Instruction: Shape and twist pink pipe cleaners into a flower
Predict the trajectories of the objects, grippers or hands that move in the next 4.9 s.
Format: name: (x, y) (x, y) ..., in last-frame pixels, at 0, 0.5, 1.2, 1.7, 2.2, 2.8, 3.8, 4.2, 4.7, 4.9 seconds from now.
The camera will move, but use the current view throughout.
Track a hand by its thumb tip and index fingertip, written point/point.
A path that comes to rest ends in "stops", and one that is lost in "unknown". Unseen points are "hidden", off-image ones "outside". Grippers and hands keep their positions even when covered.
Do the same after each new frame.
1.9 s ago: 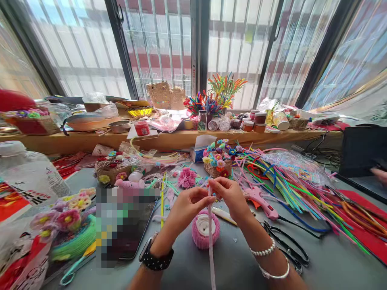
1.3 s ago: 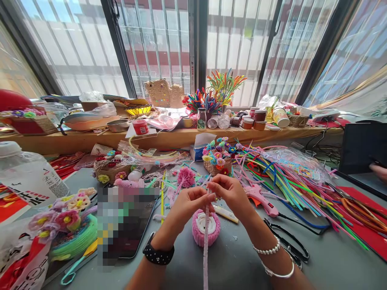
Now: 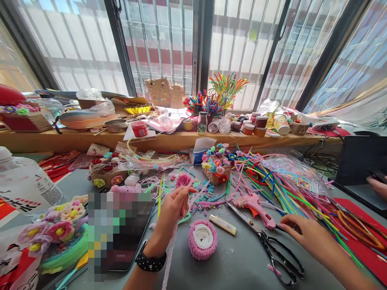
light pink pipe cleaner: (172, 242) (168, 249) (174, 265) (171, 267) (175, 262) (164, 253) (166, 248) (179, 241) stops
small metal scissors: hidden hidden hidden hidden hidden hidden (202, 201) (199, 203) (204, 189) (206, 191)
left hand: (191, 187)/(198, 192) (184, 186)/(188, 192) (182, 213)/(183, 212) (180, 211)/(181, 211) (179, 214)/(182, 213) (179, 200)/(177, 204) (188, 187)/(183, 199) (194, 188)/(190, 198) (191, 186)/(193, 191) (190, 188)/(194, 196)
right hand: (281, 224)/(279, 228) (292, 253)/(291, 256) (270, 264)/(267, 261) (265, 253)/(265, 254) (216, 207)/(216, 210) (202, 202)/(202, 210) (203, 193)/(203, 196) (199, 202)/(198, 198) (202, 197)/(205, 206) (201, 197)/(203, 209)

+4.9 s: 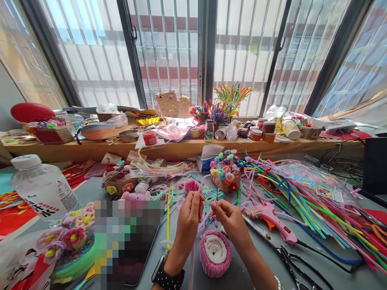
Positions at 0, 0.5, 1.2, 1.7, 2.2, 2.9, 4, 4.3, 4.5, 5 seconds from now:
light pink pipe cleaner: (193, 251) (201, 260) (199, 252) (203, 256) (201, 257) (202, 254) (201, 255) (201, 255) (203, 255) (203, 258)
small metal scissors: (216, 198) (232, 200) (213, 224) (214, 228) (212, 224) (213, 222) (213, 224) (212, 224) (213, 223) (214, 221)
left hand: (200, 194)/(204, 203) (221, 209)/(219, 220) (204, 207)/(205, 228) (211, 213)/(210, 233) (207, 212)/(204, 232) (206, 208)/(205, 230) (207, 208)/(210, 230) (206, 208)/(207, 230) (208, 209)/(209, 230) (208, 208)/(209, 227)
right hand: (212, 204)/(214, 218) (221, 204)/(217, 208) (206, 250)/(208, 239) (207, 253)/(212, 247) (205, 244)/(213, 250) (204, 243)/(215, 246) (203, 246)/(217, 244) (202, 250)/(214, 246) (205, 248)/(215, 246) (205, 234)/(221, 245)

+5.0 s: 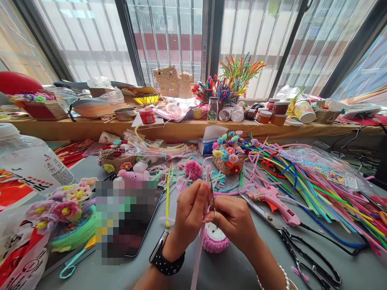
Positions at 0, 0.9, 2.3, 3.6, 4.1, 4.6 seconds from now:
right hand: (203, 215)/(220, 225) (203, 216)/(215, 224) (201, 216)/(217, 225) (203, 214)/(219, 225) (211, 227)/(218, 224) (203, 211)/(224, 223)

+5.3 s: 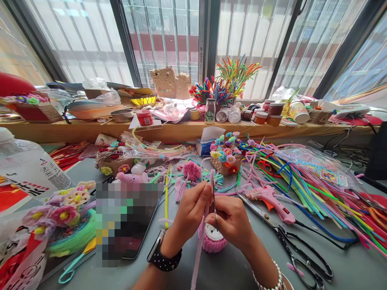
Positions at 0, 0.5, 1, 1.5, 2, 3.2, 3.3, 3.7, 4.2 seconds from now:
light pink pipe cleaner: (201, 239) (198, 239) (198, 240) (199, 239) (201, 237) (204, 234) (199, 234) (201, 235) (187, 236)
small metal scissors: (215, 203) (213, 201) (215, 203) (214, 201) (212, 201) (213, 202) (212, 206) (211, 206) (236, 196)
left hand: (211, 188)/(208, 206) (212, 188)/(209, 206) (213, 189)/(209, 206) (212, 187)/(209, 204) (208, 184)/(206, 202) (207, 185)/(204, 203) (209, 187)/(205, 205) (210, 189)/(204, 206) (182, 172)/(187, 186)
right hand: (206, 220)/(218, 224) (204, 214)/(217, 223) (206, 221)/(216, 223) (204, 212)/(216, 222) (202, 214)/(215, 221) (206, 218)/(214, 223) (205, 224)/(214, 224) (201, 216)/(218, 226) (229, 196)/(237, 210)

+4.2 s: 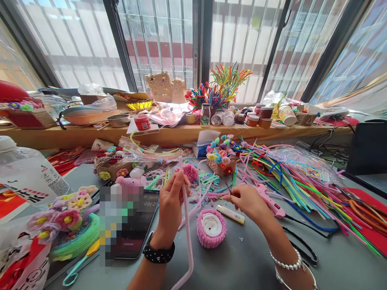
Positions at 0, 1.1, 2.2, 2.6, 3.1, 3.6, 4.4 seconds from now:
light pink pipe cleaner: (187, 230) (205, 206) (239, 165) (246, 168) (240, 151) (275, 173) (218, 128)
left hand: (182, 173)/(186, 186) (176, 171)/(179, 172) (215, 190)/(216, 187) (217, 188)/(218, 192) (208, 183)/(209, 186) (225, 199)/(224, 206) (188, 173)/(188, 173)
right hand: (225, 194)/(232, 207) (214, 220)/(214, 220) (247, 167)/(242, 174) (254, 174)/(244, 184) (247, 167)/(240, 174) (243, 172)/(237, 171) (245, 168)/(224, 179)

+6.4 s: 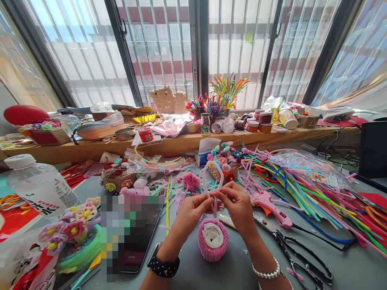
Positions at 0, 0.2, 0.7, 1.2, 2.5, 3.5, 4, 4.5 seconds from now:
light pink pipe cleaner: (212, 164) (208, 165) (226, 179) (230, 180) (226, 196) (200, 173) (195, 173) (194, 172)
large black-handled scissors: (276, 235) (276, 235) (276, 235) (276, 235) (276, 235) (276, 235) (286, 249) (293, 246)
left hand: (217, 200)/(222, 201) (219, 204)/(222, 212) (219, 229)/(221, 245) (220, 222)/(218, 237) (224, 228)/(223, 243) (208, 199)/(207, 202) (208, 198)/(200, 203) (204, 194)/(201, 200)
right hand: (215, 193)/(212, 194) (214, 193)/(211, 195) (220, 218)/(211, 219) (222, 198)/(214, 198) (232, 183)/(228, 186) (318, 278)/(309, 261) (312, 280)/(307, 277) outside/(288, 284)

